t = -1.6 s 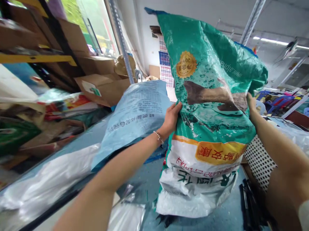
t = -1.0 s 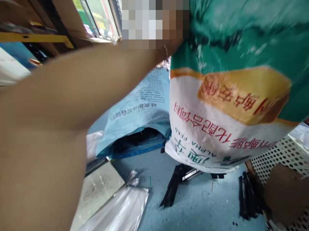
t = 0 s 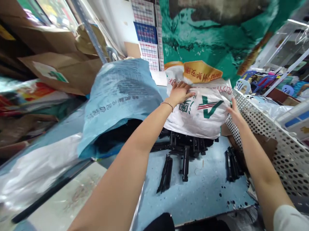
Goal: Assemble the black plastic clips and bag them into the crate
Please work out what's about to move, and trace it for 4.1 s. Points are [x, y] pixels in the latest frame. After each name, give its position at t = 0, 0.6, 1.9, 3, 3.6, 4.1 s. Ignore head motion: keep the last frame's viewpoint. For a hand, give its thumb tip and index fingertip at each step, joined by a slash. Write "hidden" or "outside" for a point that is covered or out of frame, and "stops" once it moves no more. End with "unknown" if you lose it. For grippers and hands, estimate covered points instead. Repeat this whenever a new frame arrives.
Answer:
green and white woven sack: [205, 77] [195, 92] [190, 101] stops
black plastic clip: hidden hidden [179, 199] outside outside outside
left hand: [194, 93]/[193, 89] [190, 99]/[186, 94] [184, 192]/[186, 183] [166, 224]/[168, 216] [171, 222]/[174, 226] unknown

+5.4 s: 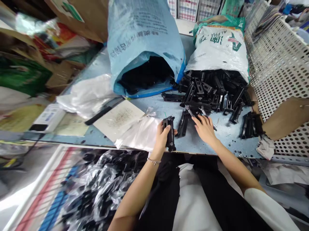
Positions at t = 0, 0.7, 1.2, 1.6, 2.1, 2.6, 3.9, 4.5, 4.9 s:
black plastic clip: [170, 133] [172, 124] [172, 124] hidden hidden hidden hidden hidden hidden
black plastic clip: [183, 123] [183, 129] [189, 140] [180, 135] [163, 126] hidden hidden hidden hidden
black plastic clip: hidden hidden hidden hidden [197, 117] [186, 132] [171, 131] [180, 135] [180, 135]
black plastic clip: hidden hidden hidden hidden hidden hidden [191, 137] [195, 130] [202, 136]
left hand: [170, 126]/[167, 123] [180, 132]/[179, 122] [189, 138]/[189, 128] [181, 130]/[180, 123] [163, 125]/[160, 119] [184, 132]/[189, 124] [172, 126]/[164, 121] [199, 139]/[199, 128] [206, 144]/[203, 137]
right hand: [196, 125]/[193, 119] [189, 130]/[188, 122] [194, 129]/[196, 129] [190, 133]/[191, 141] [192, 129]/[193, 126] [196, 132]/[191, 137] [192, 137]/[193, 136] [203, 130]/[199, 125] [213, 126]/[209, 131]

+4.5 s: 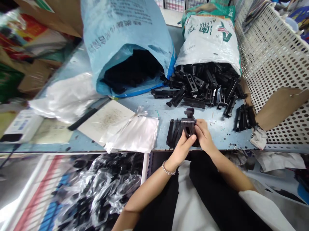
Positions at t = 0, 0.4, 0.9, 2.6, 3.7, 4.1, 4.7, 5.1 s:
black plastic clip: [188, 126] [196, 131] [182, 135] hidden hidden hidden hidden hidden
black plastic clip: hidden hidden hidden [178, 132] [178, 139] [173, 139] [156, 131] [171, 133]
left hand: [192, 135]/[192, 124] [200, 140]/[197, 133] [182, 128]/[187, 131] [177, 124]/[185, 127] [180, 131]/[184, 135] [172, 132]/[179, 134] [163, 128]/[159, 128] [171, 127]/[175, 128]
right hand: [196, 126]/[192, 121] [206, 121]/[203, 126] [181, 156]/[185, 151] [188, 134]/[188, 130] [180, 161]/[185, 157] [177, 161]/[182, 158] [186, 141]/[185, 133] [206, 133]/[203, 123]

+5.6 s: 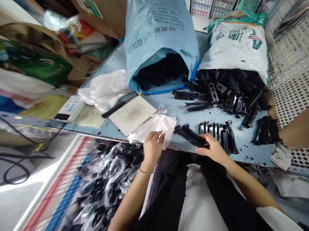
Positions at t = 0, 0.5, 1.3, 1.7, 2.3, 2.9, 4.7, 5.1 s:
black plastic clip: [192, 137] [178, 122] [175, 119] [177, 116] [178, 117] [177, 142] hidden hidden
black plastic clip: [203, 129] [203, 129] [203, 129] [203, 129] [203, 129] [203, 129] [198, 139] [194, 127]
left hand: [167, 135]/[167, 134] [158, 131]/[156, 135] [160, 130]/[160, 133] [167, 137]/[164, 138] [165, 135]/[165, 136] [163, 137]/[165, 126] [120, 189]/[116, 190] [177, 136]/[175, 136]
right hand: [196, 148]/[196, 138] [180, 133]/[179, 133] [177, 126]/[176, 129] [179, 124]/[178, 126] [180, 124]/[178, 126] [186, 142]/[178, 151] [202, 129]/[193, 130] [205, 127]/[202, 124]

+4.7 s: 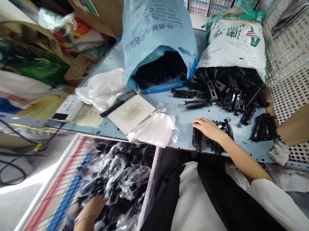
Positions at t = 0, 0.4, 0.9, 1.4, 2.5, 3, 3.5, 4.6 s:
black plastic clip: [197, 137] [193, 124] [170, 120] [189, 139] hidden hidden hidden hidden
black plastic clip: hidden [208, 135] [208, 135] [208, 135] [207, 138] [195, 127] [171, 136] hidden
left hand: [120, 187]/[116, 188] [177, 134]/[175, 134] [172, 136]/[167, 137] [165, 135]/[170, 126] unknown
right hand: [202, 127]/[192, 128] [204, 124]/[201, 122] [174, 128]/[174, 131] [191, 145]/[190, 149] [210, 129]/[200, 130] [205, 128]/[202, 126] [176, 141]/[174, 145] [221, 141]/[224, 141]

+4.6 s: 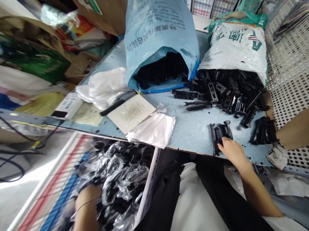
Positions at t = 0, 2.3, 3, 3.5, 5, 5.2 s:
black plastic clip: [228, 132] [207, 133] [179, 140] [173, 134] [174, 135] [163, 139]
clear plastic bag: hidden [154, 130] [154, 130] [153, 129] [166, 133] [163, 134]
right hand: [220, 143]/[223, 144] [211, 141]/[203, 142] [189, 140]/[185, 138] [183, 135]/[181, 134] [185, 136]/[187, 138] [176, 143]/[176, 140]

